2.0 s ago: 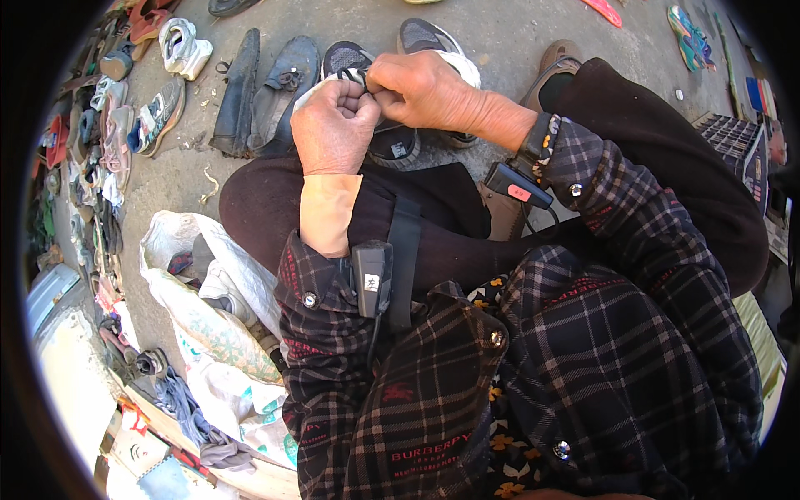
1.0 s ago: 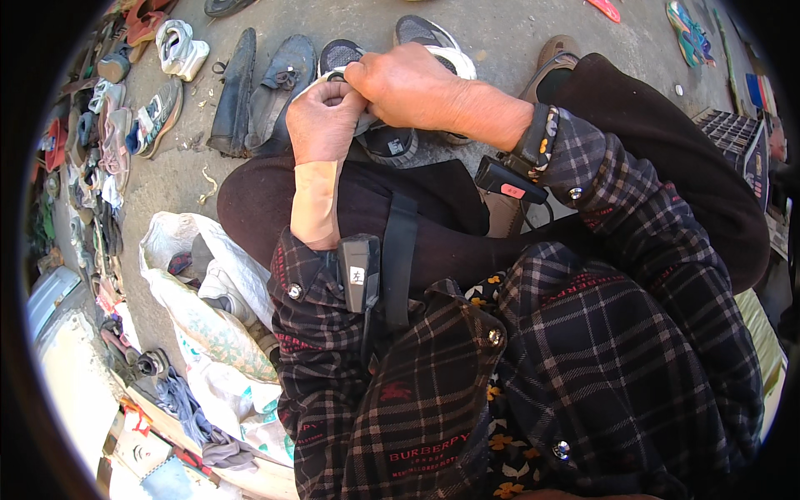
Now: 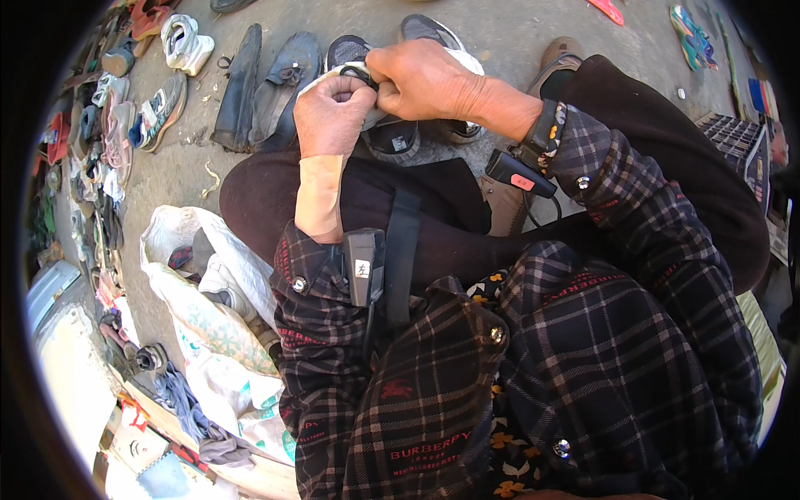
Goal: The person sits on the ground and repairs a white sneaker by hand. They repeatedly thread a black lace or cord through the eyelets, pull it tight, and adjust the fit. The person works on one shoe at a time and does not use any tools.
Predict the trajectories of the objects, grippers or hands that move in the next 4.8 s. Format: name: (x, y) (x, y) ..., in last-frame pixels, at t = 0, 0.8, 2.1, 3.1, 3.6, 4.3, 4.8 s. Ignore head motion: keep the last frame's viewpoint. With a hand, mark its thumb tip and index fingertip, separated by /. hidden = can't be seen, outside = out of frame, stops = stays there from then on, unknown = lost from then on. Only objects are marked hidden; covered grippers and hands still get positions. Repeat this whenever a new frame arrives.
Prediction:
white and black sneaker: (380, 111) (381, 111) (387, 96) (389, 101) stops
left hand: (368, 90)/(363, 88) (367, 87)/(365, 88) (372, 79)/(360, 76) (368, 78)/(358, 69) stops
right hand: (386, 87)/(383, 75) (386, 82)/(388, 72) (386, 59)/(387, 52) (383, 65)/(382, 55) (383, 57)/(380, 50) (378, 70)/(377, 61) (376, 73)/(374, 66)

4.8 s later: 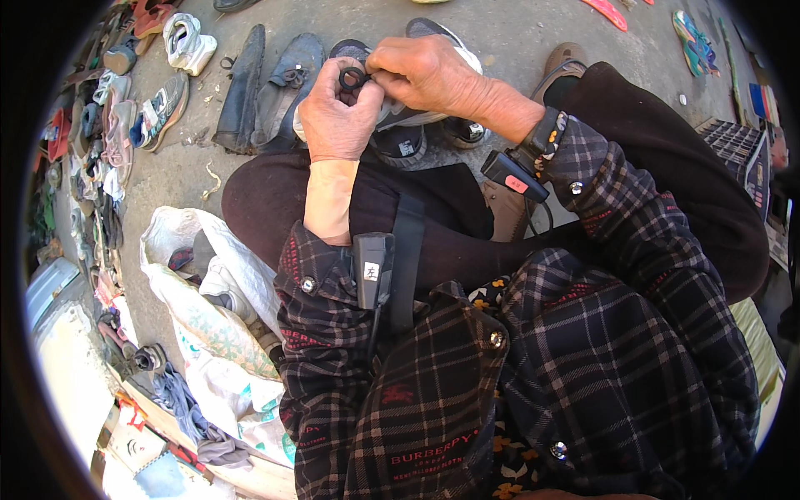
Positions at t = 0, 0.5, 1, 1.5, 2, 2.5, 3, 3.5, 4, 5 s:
white and black sneaker: (390, 109) (391, 113) (389, 115) (399, 108) (396, 112) (396, 112) (398, 112) (397, 112) (401, 109) (391, 93)
black shoelace: (354, 79) (354, 81) (349, 85) (364, 90) (362, 93) (360, 93) (362, 93) (362, 92) (373, 95) (376, 78)
left hand: (372, 82)/(361, 71) (369, 87)/(359, 76) (365, 85)/(356, 82) (383, 88)/(367, 74) (376, 87)/(365, 77) (378, 85)/(367, 72) (378, 89)/(370, 77) (379, 88)/(370, 76) (386, 91)/(379, 78) (379, 77)/(372, 80)
right hand: (381, 77)/(380, 70) (383, 81)/(380, 74) (377, 86)/(373, 76) (392, 76)/(384, 69) (391, 79)/(388, 73) (388, 78)/(382, 71) (392, 83)/(393, 80) (393, 82)/(386, 77) (403, 84)/(404, 80) (391, 82)/(389, 71)

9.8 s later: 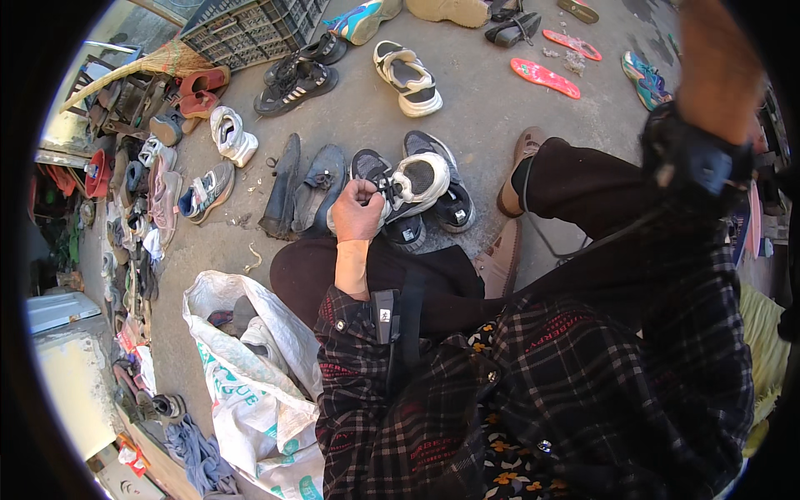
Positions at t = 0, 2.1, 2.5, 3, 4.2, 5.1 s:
white and black sneaker: (398, 191) (388, 195) (354, 213) hidden (381, 196) (378, 209)
black shoelace: (384, 191) (374, 193) hidden hidden (365, 197) (361, 206)
left hand: (376, 194)/(373, 191) (370, 195)/(365, 190) (348, 196)/(345, 192) (348, 198)/(342, 197) (357, 203)/(352, 198) (369, 202)/(361, 196)

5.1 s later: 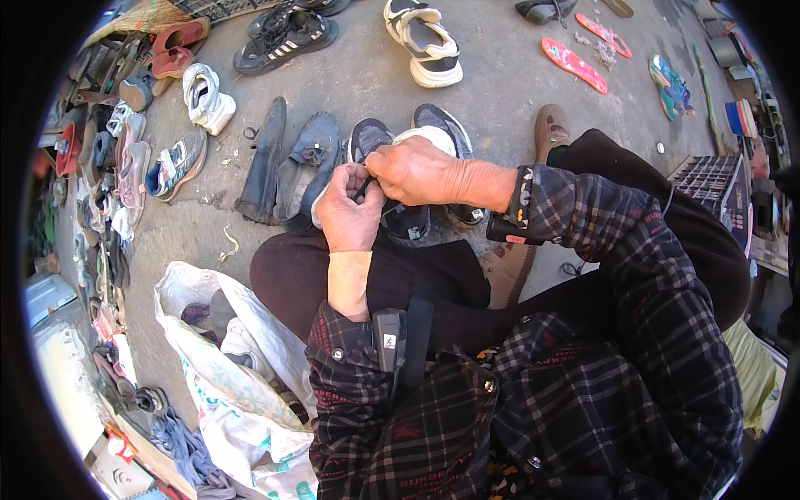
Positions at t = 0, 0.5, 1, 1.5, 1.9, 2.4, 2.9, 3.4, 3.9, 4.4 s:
black shoelace: (366, 185) (366, 181) (365, 182) (378, 176) (376, 168) (380, 169) (370, 175) stops
right hand: (386, 182)/(383, 172) (391, 177)/(385, 170) (390, 175)/(388, 169) (397, 172)/(391, 160) (395, 174)/(384, 166) (395, 169)/(394, 159) (385, 165)/(389, 158) (387, 157)/(389, 152) (388, 171)/(388, 171) (390, 167)/(389, 162)

